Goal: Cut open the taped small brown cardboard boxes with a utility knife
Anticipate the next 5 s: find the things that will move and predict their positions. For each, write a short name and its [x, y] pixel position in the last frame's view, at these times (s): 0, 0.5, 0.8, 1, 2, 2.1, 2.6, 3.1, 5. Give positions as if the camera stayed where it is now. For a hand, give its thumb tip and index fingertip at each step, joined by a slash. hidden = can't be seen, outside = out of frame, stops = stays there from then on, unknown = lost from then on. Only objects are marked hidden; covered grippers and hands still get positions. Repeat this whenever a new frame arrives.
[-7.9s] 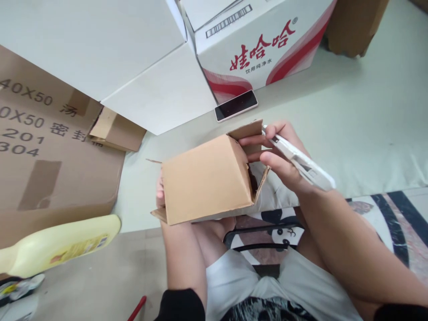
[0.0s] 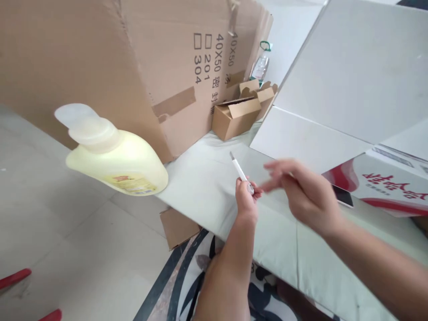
white utility knife: [241, 172] [238, 169] [231, 165] [210, 167] [206, 200] [259, 188] [306, 194] [322, 208] outside
small brown cardboard box with torn taped seam: [236, 118] [235, 121] [244, 132] [249, 138] [305, 211] [328, 228] [343, 242] [410, 263] [395, 236]
left hand: [250, 184]/[247, 180] [243, 182]/[243, 182] [236, 176]/[237, 177] [221, 173]/[219, 178] [255, 217]/[239, 219] [284, 206]/[269, 206] [327, 223]/[300, 206] [323, 223]/[314, 218] unknown
right hand: [283, 181]/[271, 182] [246, 99]/[256, 89] unknown

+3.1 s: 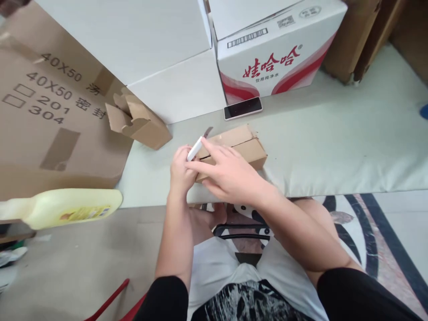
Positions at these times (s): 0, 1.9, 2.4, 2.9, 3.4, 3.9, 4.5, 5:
white utility knife: [196, 148] [316, 146] [337, 138] [314, 136] [286, 134] [283, 134] [286, 137] [287, 135]
small brown cardboard box with torn taped seam: [237, 150] [246, 131] [241, 136] [259, 144] [250, 146] stops
right hand: [209, 172]/[189, 164] [283, 126]/[285, 127] [311, 114]/[297, 124] unknown

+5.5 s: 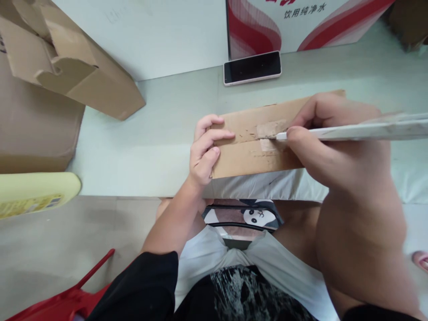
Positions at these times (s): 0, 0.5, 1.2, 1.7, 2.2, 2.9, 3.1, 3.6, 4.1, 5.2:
white utility knife: [351, 133] [358, 130] [361, 134] [359, 132] [358, 133] [357, 133] [353, 135] [353, 137] [352, 155] [349, 155]
right hand: [290, 133]/[300, 142] [316, 129]/[322, 143] [315, 133]/[317, 142] [319, 133]/[329, 144] [312, 132]/[317, 142] [308, 135]/[315, 141] [300, 136]/[308, 140] [304, 136]/[309, 143] [301, 141]/[309, 148] [302, 141]/[311, 152]

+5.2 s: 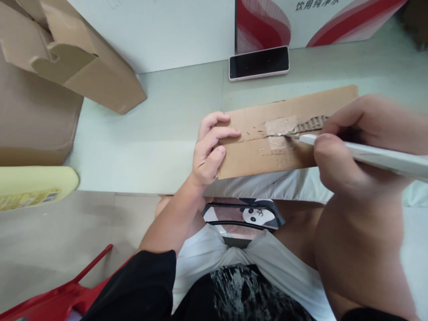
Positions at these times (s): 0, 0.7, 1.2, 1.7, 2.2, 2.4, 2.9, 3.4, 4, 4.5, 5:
white utility knife: [368, 154] [360, 154] [358, 154] [355, 154] [359, 153] [362, 153] stops
right hand: [316, 139]/[324, 150] [311, 140]/[322, 149] [308, 141]/[320, 148] [308, 140]/[320, 149] [314, 139]/[322, 148] [320, 139]/[325, 150] [324, 138]/[329, 153] [324, 138]/[328, 151] [322, 143]/[326, 152] [323, 138]/[328, 150] unknown

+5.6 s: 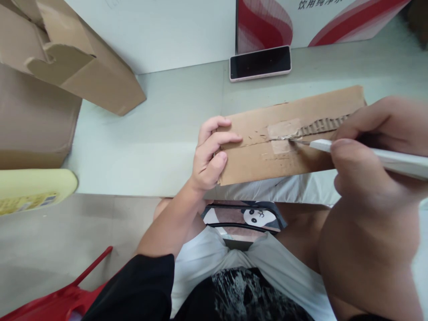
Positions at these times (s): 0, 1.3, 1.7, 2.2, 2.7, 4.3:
white utility knife: [374, 158] [408, 152] outside outside [358, 141] [322, 141]
small brown cardboard box with torn taped seam: [285, 137] [285, 138] [287, 139] [274, 132] [254, 114] [229, 117]
left hand: [225, 161]/[239, 141] [224, 157]/[239, 141] [223, 157]/[238, 141] [201, 146]/[214, 133] [178, 126]/[192, 119] [172, 109]/[186, 108]
right hand: [332, 143]/[336, 156] [338, 147]/[347, 151] outside/[400, 137] [421, 97]/[398, 114] [326, 122]/[332, 114] [276, 137]/[323, 104]

